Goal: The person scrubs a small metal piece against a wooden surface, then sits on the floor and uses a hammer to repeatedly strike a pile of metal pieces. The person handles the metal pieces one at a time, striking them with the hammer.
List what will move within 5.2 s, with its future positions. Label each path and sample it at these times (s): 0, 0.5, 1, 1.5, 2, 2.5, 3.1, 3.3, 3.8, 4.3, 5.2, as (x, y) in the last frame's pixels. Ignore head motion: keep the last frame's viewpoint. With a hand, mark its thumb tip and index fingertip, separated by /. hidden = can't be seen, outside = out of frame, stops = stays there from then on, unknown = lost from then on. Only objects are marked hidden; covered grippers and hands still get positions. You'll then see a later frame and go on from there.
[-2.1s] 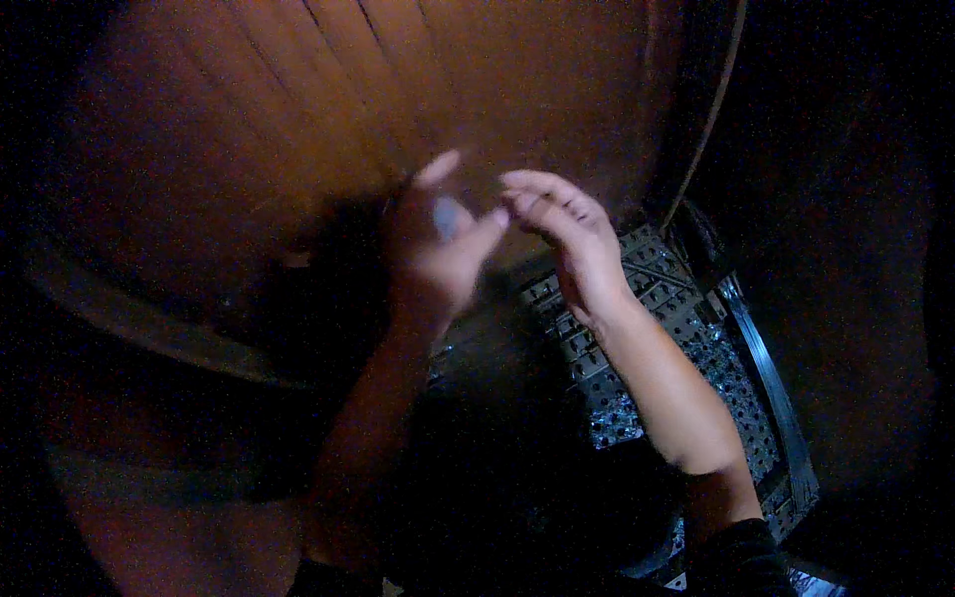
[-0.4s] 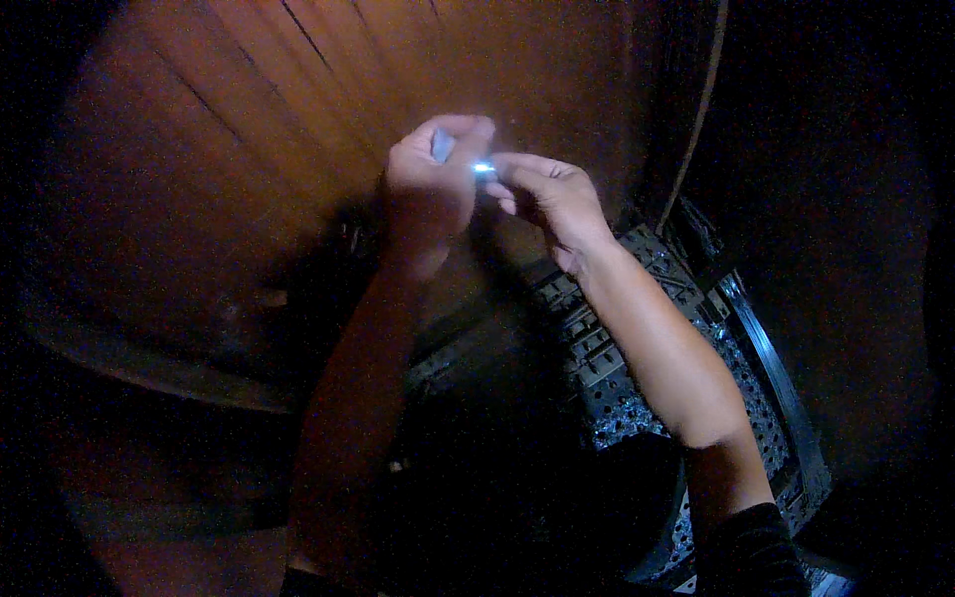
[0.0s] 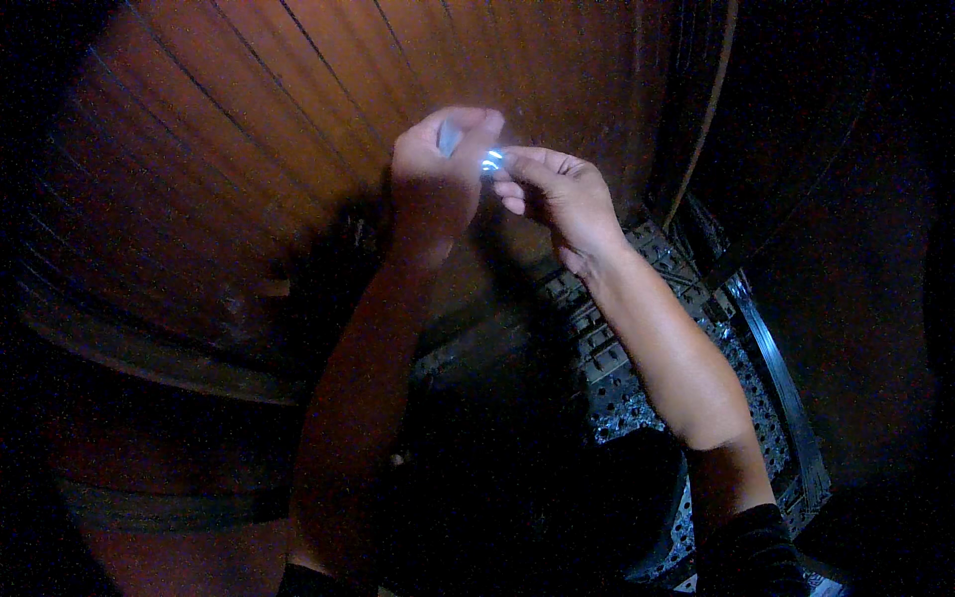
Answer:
stack of small translucent strips: (448, 139) (452, 136) (463, 143) (465, 142) (497, 168) (527, 194) (483, 173) (480, 171) (475, 173) (480, 157) (463, 128)
small shiny strip: (492, 161) (503, 156) (526, 129) (533, 134) (486, 133) (427, 136) stops
small shiny strip: hidden hidden hidden hidden hidden (549, 177) (538, 151) (538, 161) (531, 181) (539, 147) (523, 140)
left hand: (491, 117)/(487, 129) (499, 116)/(496, 128) (504, 122)/(506, 135) (503, 123)/(507, 137) (516, 190)/(469, 139) (557, 218)/(537, 155) (520, 164)/(496, 132) (518, 151)/(507, 139) (508, 146)/(507, 150) (487, 143)/(491, 144) (513, 108)/(500, 109)
right hand: (515, 156)/(502, 157) (521, 154)/(508, 153) (521, 156)/(510, 153) (528, 155)/(512, 153) (559, 183)/(544, 174) (565, 184)/(546, 193) (563, 148)/(547, 147) (557, 152)/(544, 150) (543, 160)/(536, 157) (557, 147)/(547, 143) (531, 140)/(522, 144)

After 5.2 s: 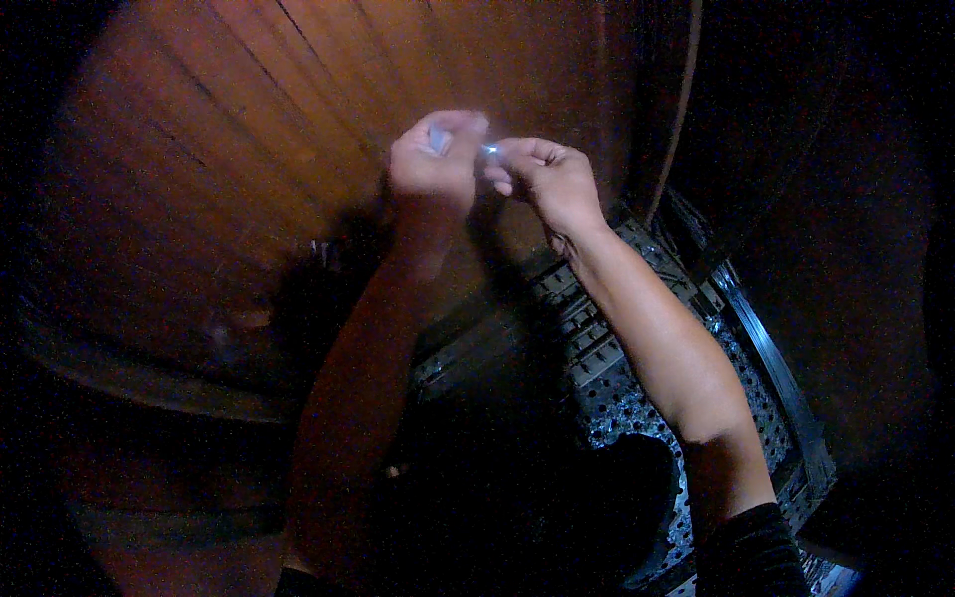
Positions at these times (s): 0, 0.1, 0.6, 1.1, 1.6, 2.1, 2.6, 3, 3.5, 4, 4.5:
stack of small translucent strips: (436, 140) (438, 141) (449, 136) (447, 139) (471, 200) (467, 201) (426, 130) (421, 120) (436, 117) (442, 116) (448, 116)
small shiny strip: (491, 151) (488, 148) (497, 144) (501, 130) (446, 117) stops
small shiny strip: hidden hidden hidden hidden (488, 198) (529, 153) (479, 136) (472, 137) (487, 141) (512, 131) (504, 132)
left hand: (483, 120)/(472, 120) (486, 119)/(476, 121) (500, 118)/(490, 120) (497, 127)/(481, 113) (526, 228)/(479, 153) (526, 212)/(495, 159) (462, 112)/(436, 99) (457, 98)/(450, 101) (481, 99)/(468, 102) unknown
right hand: (503, 150)/(494, 153) (505, 150)/(495, 152) (509, 143)/(498, 150) (514, 138)/(500, 138) (499, 196)/(489, 201) (545, 157)/(531, 153) (496, 139)/(488, 142) (489, 137)/(478, 138) (504, 138)/(492, 140) (510, 139)/(500, 138) (509, 139)/(501, 134)

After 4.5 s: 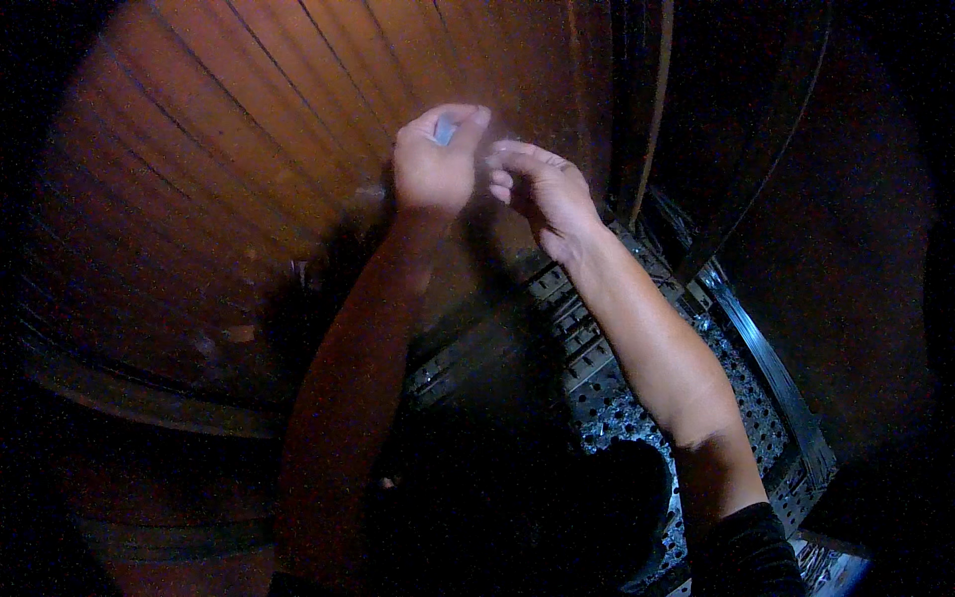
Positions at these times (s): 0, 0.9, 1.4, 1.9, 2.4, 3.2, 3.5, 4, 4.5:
stack of small translucent strips: (445, 131) (451, 133) (453, 131) (401, 197) hidden hidden (472, 187) (448, 168) (420, 250)
left hand: (485, 114)/(475, 116) (495, 114)/(494, 120) (494, 116)/(488, 120) (441, 185)/(433, 180) (443, 264)/(442, 265) (545, 230)/(547, 229) (498, 191)/(497, 195) (474, 178)/(478, 155) (361, 200)/(379, 168)
right hand: (504, 153)/(497, 148) (507, 153)/(495, 149) (511, 148)/(499, 145) (506, 223)/(504, 203) (517, 277)/(514, 268) (563, 252)/(559, 231) (592, 236)/(577, 219) (468, 152)/(470, 163) (353, 190)/(357, 194)

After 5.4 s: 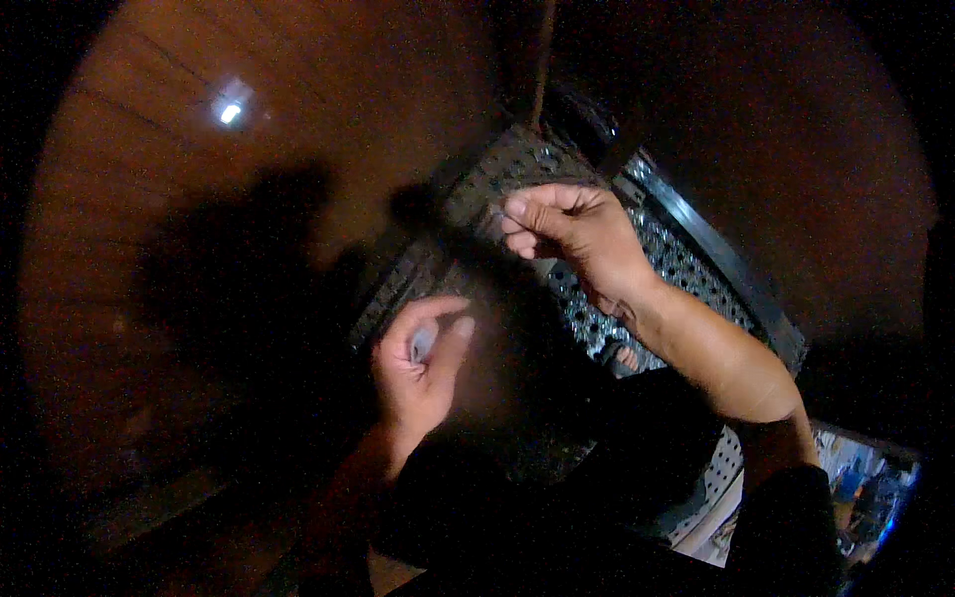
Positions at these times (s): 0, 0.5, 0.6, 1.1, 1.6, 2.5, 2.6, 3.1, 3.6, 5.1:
stack of small translucent strips: (422, 340) (404, 227) (407, 189) hidden hidden hidden hidden (475, 190) (443, 155) (435, 108)
small shiny strip: (498, 212) (514, 200) (501, 168) (451, 149) (451, 140) (450, 123) (453, 109) hidden hidden hidden
small shiny strip: hidden hidden hidden hidden hidden hidden hidden (501, 202) (514, 116) (486, 128)
left hand: (464, 325)/(460, 307) (451, 201)/(411, 162) (444, 168)/(395, 136) (401, 101)/(373, 93) (429, 101)/(394, 88) (427, 90)/(414, 87) (436, 92)/(412, 87) (526, 222)/(484, 145) (491, 154)/(449, 111) (486, 94)/(474, 92)
right hand: (519, 208)/(509, 208) (533, 197)/(520, 193) (513, 183)/(504, 182) (465, 151)/(455, 155) (461, 139)/(453, 142) (467, 135)/(452, 133) (471, 132)/(453, 130) (510, 207)/(498, 202) (538, 123)/(522, 117) (504, 130)/(487, 124)

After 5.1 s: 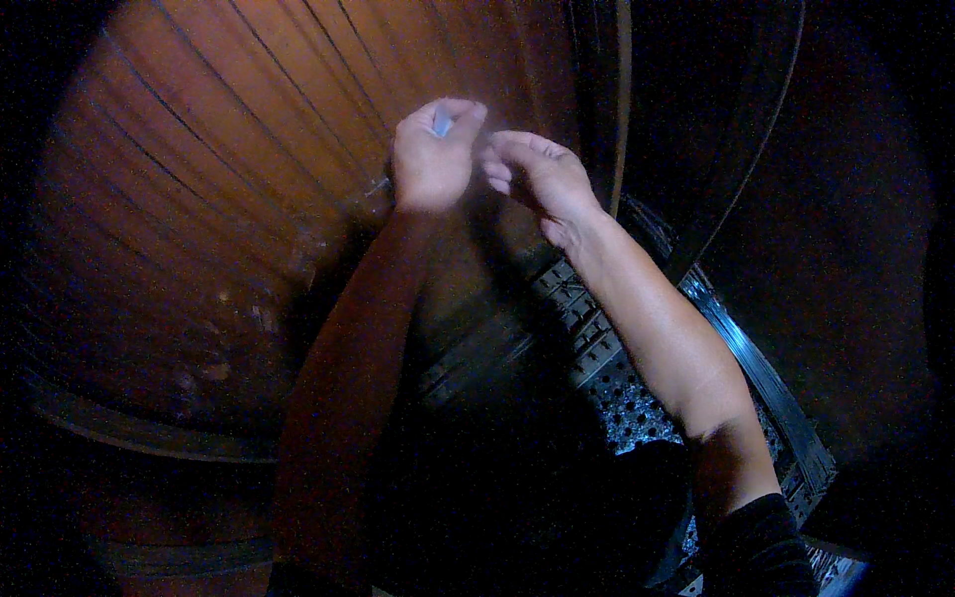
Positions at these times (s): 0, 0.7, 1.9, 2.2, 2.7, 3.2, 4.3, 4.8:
stack of small translucent strips: (442, 122) (492, 183) (458, 101) (464, 100) (467, 103) (491, 175) (478, 94) (481, 99)
small shiny strip: hidden (502, 191) (498, 128) (501, 133) (508, 119) hidden hidden hidden
left hand: (481, 109)/(475, 112) (522, 207)/(501, 149) (499, 85)/(493, 93) (508, 86)/(503, 96) (514, 88)/(508, 98) (534, 183)/(499, 128) (505, 83)/(488, 81) (521, 89)/(514, 93)
right hand: (501, 143)/(489, 142) (512, 182)/(500, 179) (511, 127)/(498, 131) (517, 129)/(503, 130) (519, 124)/(504, 125) (536, 164)/(523, 161) (527, 125)/(520, 125) (530, 128)/(519, 127)

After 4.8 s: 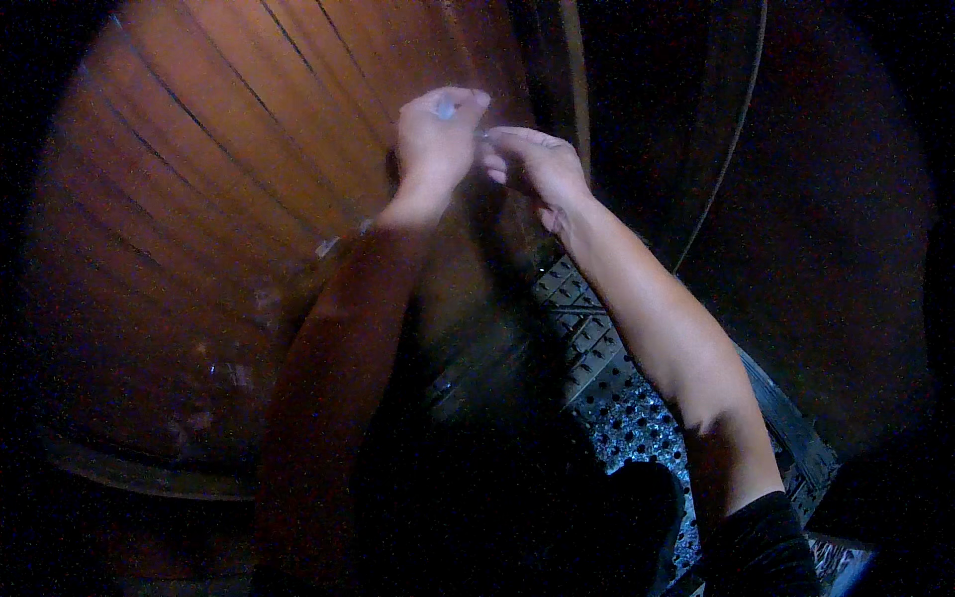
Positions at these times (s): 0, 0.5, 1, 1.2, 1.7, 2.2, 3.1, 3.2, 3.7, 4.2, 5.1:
stack of small translucent strips: (443, 109) (449, 110) (449, 108) (451, 109) (442, 120) (491, 178) (490, 160) (489, 166) (450, 132) (418, 107) (418, 107)
small shiny strip: hidden hidden hidden hidden hidden (503, 167) (525, 172) (526, 176) (518, 140) (453, 148) (455, 138)
left hand: (484, 97)/(478, 101) (486, 97)/(479, 104) (490, 97)/(484, 102) (486, 98)/(480, 101) (481, 112)/(455, 97) (516, 196)/(504, 143) (519, 142)/(531, 145) (519, 150)/(530, 148) (479, 131)/(491, 140) (435, 97)/(424, 96) (448, 93)/(441, 98)
right hand: (496, 137)/(487, 136) (505, 140)/(495, 136) (503, 140)/(490, 134) (505, 138)/(492, 134) (522, 141)/(512, 140) (506, 166)/(496, 170) (532, 155)/(516, 151) (531, 158)/(517, 151) (528, 141)/(521, 140) (464, 141)/(460, 149) (468, 139)/(460, 140)

